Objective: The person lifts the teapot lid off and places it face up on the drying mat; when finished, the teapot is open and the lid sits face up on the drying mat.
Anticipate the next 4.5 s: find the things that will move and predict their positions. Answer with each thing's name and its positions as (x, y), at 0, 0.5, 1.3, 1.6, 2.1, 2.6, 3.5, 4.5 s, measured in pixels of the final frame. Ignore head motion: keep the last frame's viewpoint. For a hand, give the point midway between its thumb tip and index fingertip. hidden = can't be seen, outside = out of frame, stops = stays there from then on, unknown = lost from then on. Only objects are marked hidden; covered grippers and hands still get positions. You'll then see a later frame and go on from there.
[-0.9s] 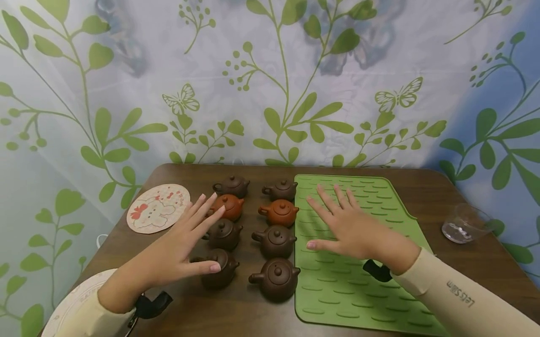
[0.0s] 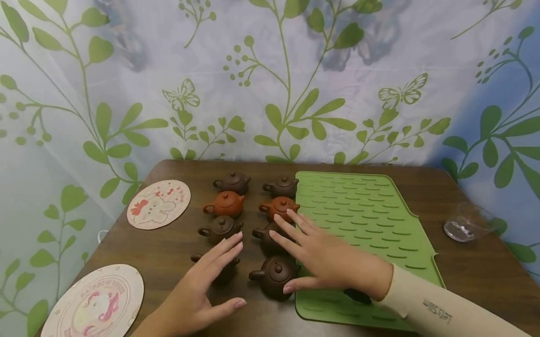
dark brown teapot lid: (278, 269) (278, 269) hidden hidden (274, 271) (274, 270) (274, 269) (285, 250)
left hand: (247, 275) (262, 275) stops
right hand: (281, 262) (274, 272) (273, 273) (273, 271) (274, 269) (275, 270) (274, 270) (283, 249)

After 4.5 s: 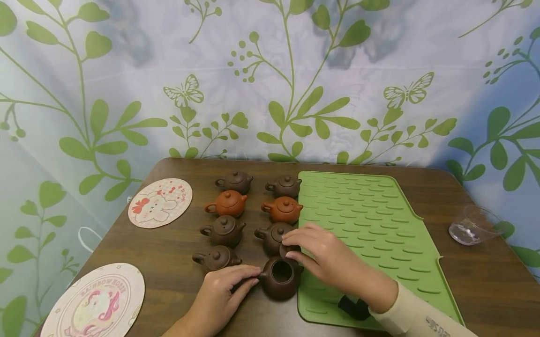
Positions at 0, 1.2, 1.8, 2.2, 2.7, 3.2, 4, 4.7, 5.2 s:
dark brown teapot lid: (289, 252) (315, 221) (318, 221) (319, 227) (317, 234) (314, 239) stops
right hand: (287, 251) (319, 221) (317, 223) (317, 230) (316, 236) (313, 240) (313, 242) (314, 240) (319, 234)

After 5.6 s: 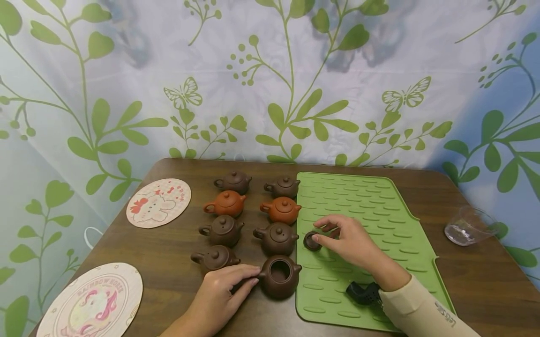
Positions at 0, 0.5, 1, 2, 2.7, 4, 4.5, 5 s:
left hand: (263, 279) (264, 274) (263, 264) (266, 230) (270, 233) stops
right hand: (317, 232) (317, 233) (316, 232) (293, 227) (280, 229) (280, 234) (280, 234) (281, 230)

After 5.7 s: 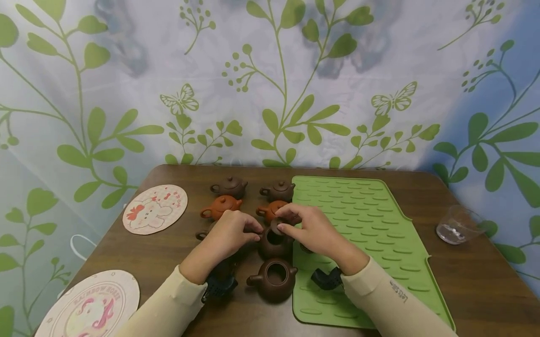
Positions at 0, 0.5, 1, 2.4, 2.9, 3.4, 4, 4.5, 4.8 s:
dark brown teapot lid: (278, 227) (279, 225) (285, 223) (319, 209) (324, 217) (328, 227) stops
right hand: (280, 222) (278, 221) (283, 219) (318, 211) (324, 220) (331, 229) (332, 233) (331, 230) (328, 222)

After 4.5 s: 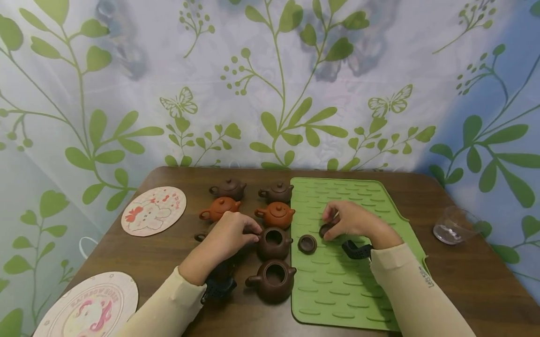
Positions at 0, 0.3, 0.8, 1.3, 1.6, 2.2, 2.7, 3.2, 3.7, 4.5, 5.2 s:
left hand: (263, 238) (264, 238) (264, 239) (264, 239) (265, 236) (267, 224) (266, 214) (264, 202) (265, 210) (267, 214) (267, 215)
right hand: (329, 231) (326, 223) (324, 219) (323, 219) (320, 219) (316, 220) (308, 220) (298, 213) (283, 207) stops

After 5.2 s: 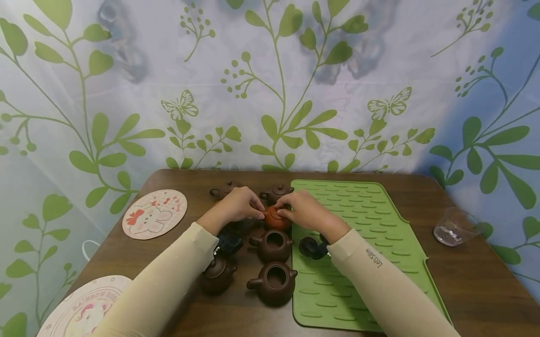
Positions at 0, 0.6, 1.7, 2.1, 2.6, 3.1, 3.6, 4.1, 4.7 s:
orange-red teapot lid: (278, 212) (278, 209) (302, 198) (310, 197) (313, 202) (315, 206) (314, 212) stops
right hand: (280, 212) (282, 208) (303, 193) (309, 197) (314, 204) (316, 208) (317, 214) (317, 214) (320, 210)

